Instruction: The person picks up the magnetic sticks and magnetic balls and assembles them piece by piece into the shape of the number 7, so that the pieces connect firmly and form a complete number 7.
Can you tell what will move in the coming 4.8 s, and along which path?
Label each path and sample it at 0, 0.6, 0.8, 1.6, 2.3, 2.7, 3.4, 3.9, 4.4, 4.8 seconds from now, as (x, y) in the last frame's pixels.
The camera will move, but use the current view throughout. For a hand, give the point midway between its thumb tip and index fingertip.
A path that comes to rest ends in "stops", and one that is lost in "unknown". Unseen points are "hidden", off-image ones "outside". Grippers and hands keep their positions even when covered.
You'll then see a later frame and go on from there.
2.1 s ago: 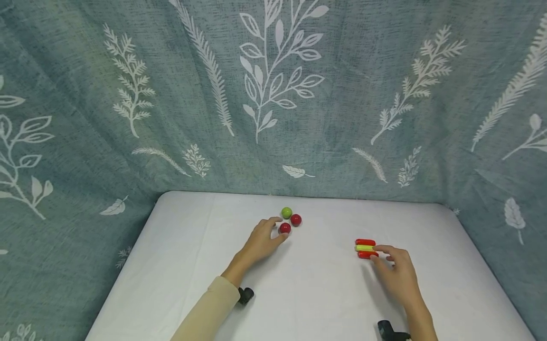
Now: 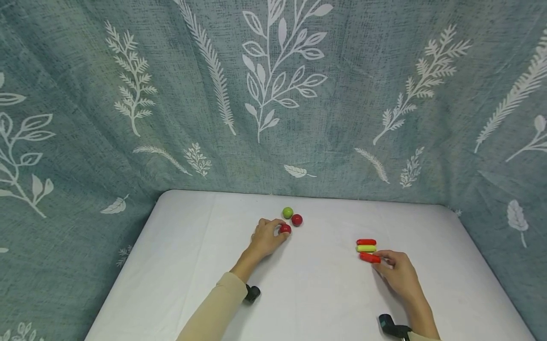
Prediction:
red magnetic ball: (285, 229) (274, 236) (268, 239) (251, 247) stops
red magnetic stick: (370, 258) (353, 256) (343, 254) (315, 250) (296, 250) (285, 250) (270, 251) (266, 253) stops
left hand: (293, 226) (282, 233) (277, 235) (260, 244) stops
right hand: (376, 256) (360, 254) (351, 252) (324, 248) (305, 249) (295, 248) (280, 249) (277, 250) stops

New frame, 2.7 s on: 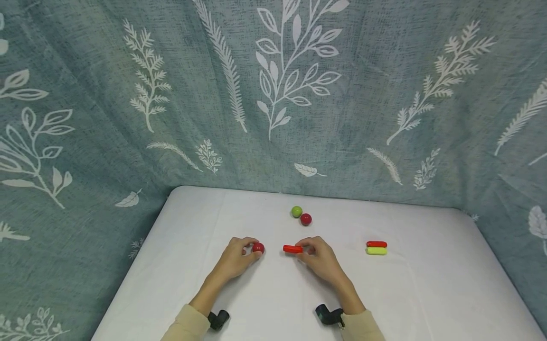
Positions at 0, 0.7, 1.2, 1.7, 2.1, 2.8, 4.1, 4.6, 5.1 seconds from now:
red magnetic stick: (293, 249) (279, 249) (274, 251) stops
right hand: (303, 248) (289, 247) (285, 248) (284, 248) (284, 248) (297, 238) (312, 217) stops

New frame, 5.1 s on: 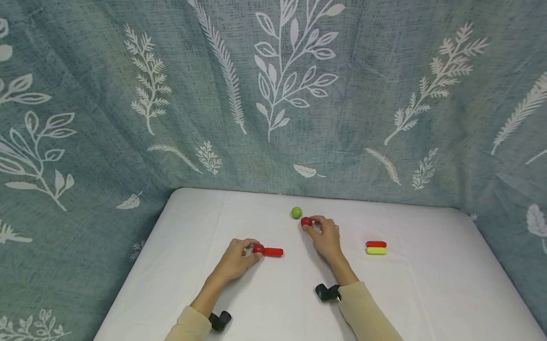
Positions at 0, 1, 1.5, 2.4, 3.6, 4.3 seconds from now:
red magnetic ball: (306, 223) (300, 242) (295, 252) (289, 252) stops
right hand: (312, 220) (306, 239) (301, 248) (296, 250) (299, 250) (323, 250)

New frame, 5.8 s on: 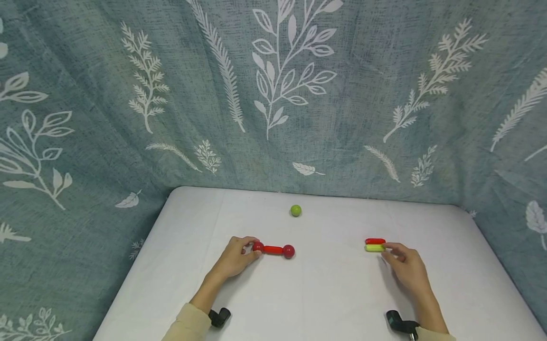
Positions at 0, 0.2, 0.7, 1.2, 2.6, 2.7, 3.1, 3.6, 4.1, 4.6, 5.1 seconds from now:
yellow-green magnetic stick: (375, 248) (375, 248) (375, 248) (374, 250) (331, 256) (324, 259) (297, 266) (267, 276) (257, 288) stops
right hand: (386, 246) (386, 246) (386, 247) (384, 248) (340, 255) (333, 258) (308, 264) (279, 274) (270, 283) stops

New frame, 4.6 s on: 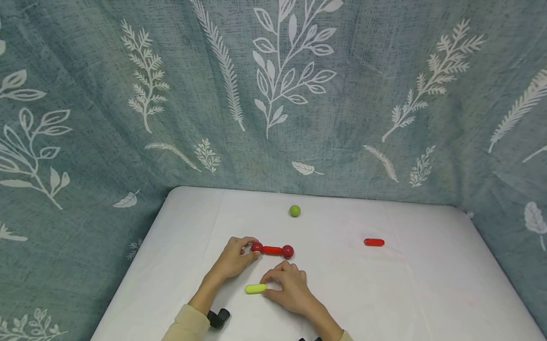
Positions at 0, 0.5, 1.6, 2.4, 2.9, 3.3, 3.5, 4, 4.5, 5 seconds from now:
right hand: (269, 283) (268, 284) (285, 273) (322, 254) (347, 243) (366, 235) (372, 233) (375, 236) (373, 240) (369, 242)

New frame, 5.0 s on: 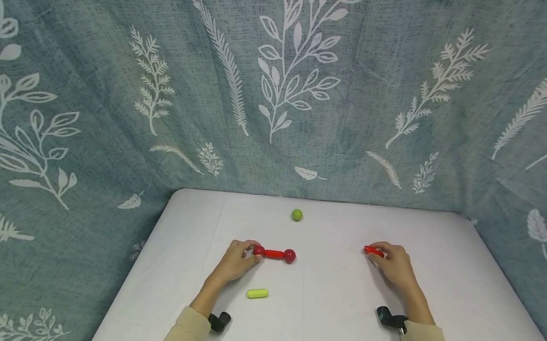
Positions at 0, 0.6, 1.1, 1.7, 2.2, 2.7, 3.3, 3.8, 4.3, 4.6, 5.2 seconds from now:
red magnetic stick: (373, 251) (361, 254) (347, 257) (331, 262) (321, 266) (309, 273) (298, 273) (292, 272) (288, 270) stops
right hand: (372, 247) (359, 249) (346, 252) (332, 257) (322, 262) (311, 266) (303, 265) (298, 265) (294, 265) stops

